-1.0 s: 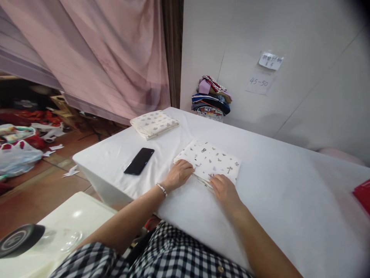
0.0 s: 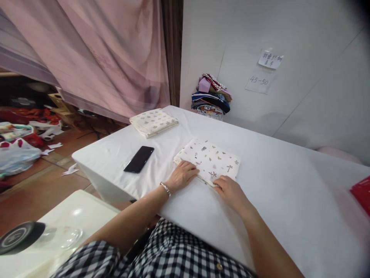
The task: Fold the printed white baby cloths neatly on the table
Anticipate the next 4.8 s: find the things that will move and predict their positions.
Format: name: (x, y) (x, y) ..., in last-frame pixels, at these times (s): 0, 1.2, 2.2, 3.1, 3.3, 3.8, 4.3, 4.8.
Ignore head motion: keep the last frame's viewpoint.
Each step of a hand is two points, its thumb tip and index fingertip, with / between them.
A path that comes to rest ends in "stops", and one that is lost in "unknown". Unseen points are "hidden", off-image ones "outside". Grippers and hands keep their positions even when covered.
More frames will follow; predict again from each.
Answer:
left hand: (196, 174)/(200, 173) (196, 158)/(194, 154) (206, 164)/(201, 154) (197, 159)/(191, 150) (189, 155)/(186, 149) stops
right hand: (216, 186)/(214, 189) (218, 191)/(217, 193) (218, 193)/(219, 195) (214, 193)/(216, 177) (218, 194)/(217, 182) (242, 166)/(241, 159) (239, 163)/(236, 155) (240, 161)/(237, 157)

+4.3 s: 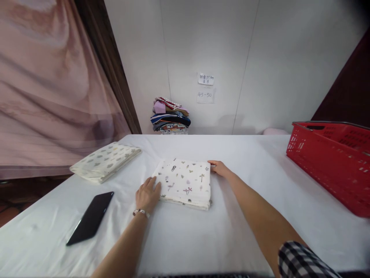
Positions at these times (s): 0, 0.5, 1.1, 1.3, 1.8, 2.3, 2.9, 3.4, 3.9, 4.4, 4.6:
folded white baby cloth with flamingo and palm print: (183, 181) (183, 181) (183, 181) (183, 181) (183, 181) (183, 181) (184, 184) (197, 183) stops
left hand: (158, 183)/(156, 178) (158, 183)/(156, 178) (159, 184)/(156, 178) (159, 184)/(156, 178) (159, 185)/(157, 179) (159, 186)/(158, 180) (150, 186)/(148, 180) (166, 196)/(167, 191) (169, 199)/(169, 194) (163, 193)/(165, 193) (156, 181)/(159, 179)
right hand: (211, 169)/(207, 162) (211, 167)/(208, 164) (202, 168)/(202, 166) (199, 170)/(197, 169) (185, 176)/(182, 176) (188, 192)/(190, 183) (203, 191)/(211, 178) (222, 180)/(224, 169) (178, 178)/(178, 168) (168, 181)/(169, 172) (168, 182)/(169, 175)

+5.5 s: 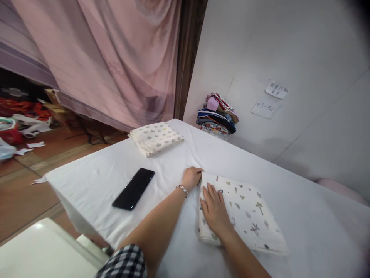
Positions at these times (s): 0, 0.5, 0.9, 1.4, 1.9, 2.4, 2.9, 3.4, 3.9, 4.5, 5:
folded white baby cloth with flamingo and palm print: (238, 212) (238, 212) (238, 212) (238, 212) (227, 207) (226, 207) (229, 208) (233, 210) (235, 211) (232, 209) (242, 218)
left hand: (200, 174)/(206, 173) (200, 174)/(206, 172) (198, 171)/(204, 169) (212, 179)/(213, 174) (211, 179)/(213, 174) (211, 179)/(212, 174) (211, 179)/(211, 172) (210, 176)/(208, 169) stops
right hand: (203, 200)/(203, 188) (198, 215)/(198, 198) (197, 214)/(198, 197) (195, 225)/(193, 211) (234, 189)/(236, 179) (238, 190)/(240, 183) (253, 198)/(257, 190) (265, 211)/(271, 204) (265, 213)/(263, 219) (265, 215)/(265, 220) (277, 237)/(275, 242)

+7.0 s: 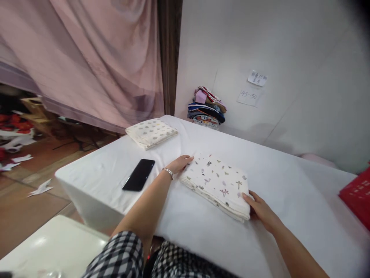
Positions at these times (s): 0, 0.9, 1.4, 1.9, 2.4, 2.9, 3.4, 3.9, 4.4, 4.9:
right hand: (243, 193)/(244, 191) (186, 181)/(186, 169) (193, 174)/(190, 168) (190, 179)/(186, 173) (189, 181)/(184, 175) (192, 190)/(184, 179) (228, 219)/(223, 203) (240, 219)/(236, 205) (240, 220)/(235, 208) (240, 220)/(235, 210)

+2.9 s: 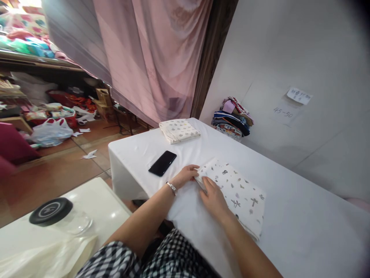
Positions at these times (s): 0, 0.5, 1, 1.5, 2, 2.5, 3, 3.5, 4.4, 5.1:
left hand: (199, 175)/(200, 168) (197, 176)/(199, 169) (196, 180)/(197, 172) (196, 177)/(200, 176) (193, 178)/(196, 176) (222, 186)/(223, 178) (227, 181)/(223, 172) (222, 179)/(220, 169) (228, 170)/(223, 162) (227, 170)/(222, 162)
right hand: (204, 190)/(200, 178) (235, 231)/(233, 214) (249, 236)/(247, 220) (248, 238)/(245, 224) (249, 238)/(245, 226) (235, 226)/(235, 207) (235, 211)/(236, 194) (236, 195)/(240, 187) (240, 187)/(246, 182) (229, 198)/(234, 189)

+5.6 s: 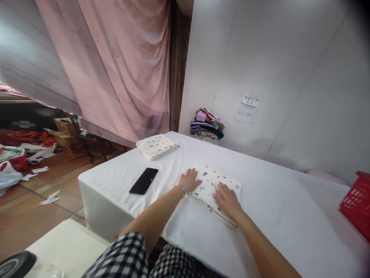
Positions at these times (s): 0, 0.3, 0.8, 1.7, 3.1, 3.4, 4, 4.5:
folded white baby cloth with flamingo and palm print: (213, 191) (213, 191) (212, 191) (216, 184) (222, 191) stops
right hand: (216, 194)/(218, 185) (238, 196)/(243, 191) (237, 193)/(239, 194) (239, 188)/(247, 186) (201, 208)/(196, 189) (199, 205)/(196, 187) (200, 204)/(196, 191) (201, 200)/(197, 190)

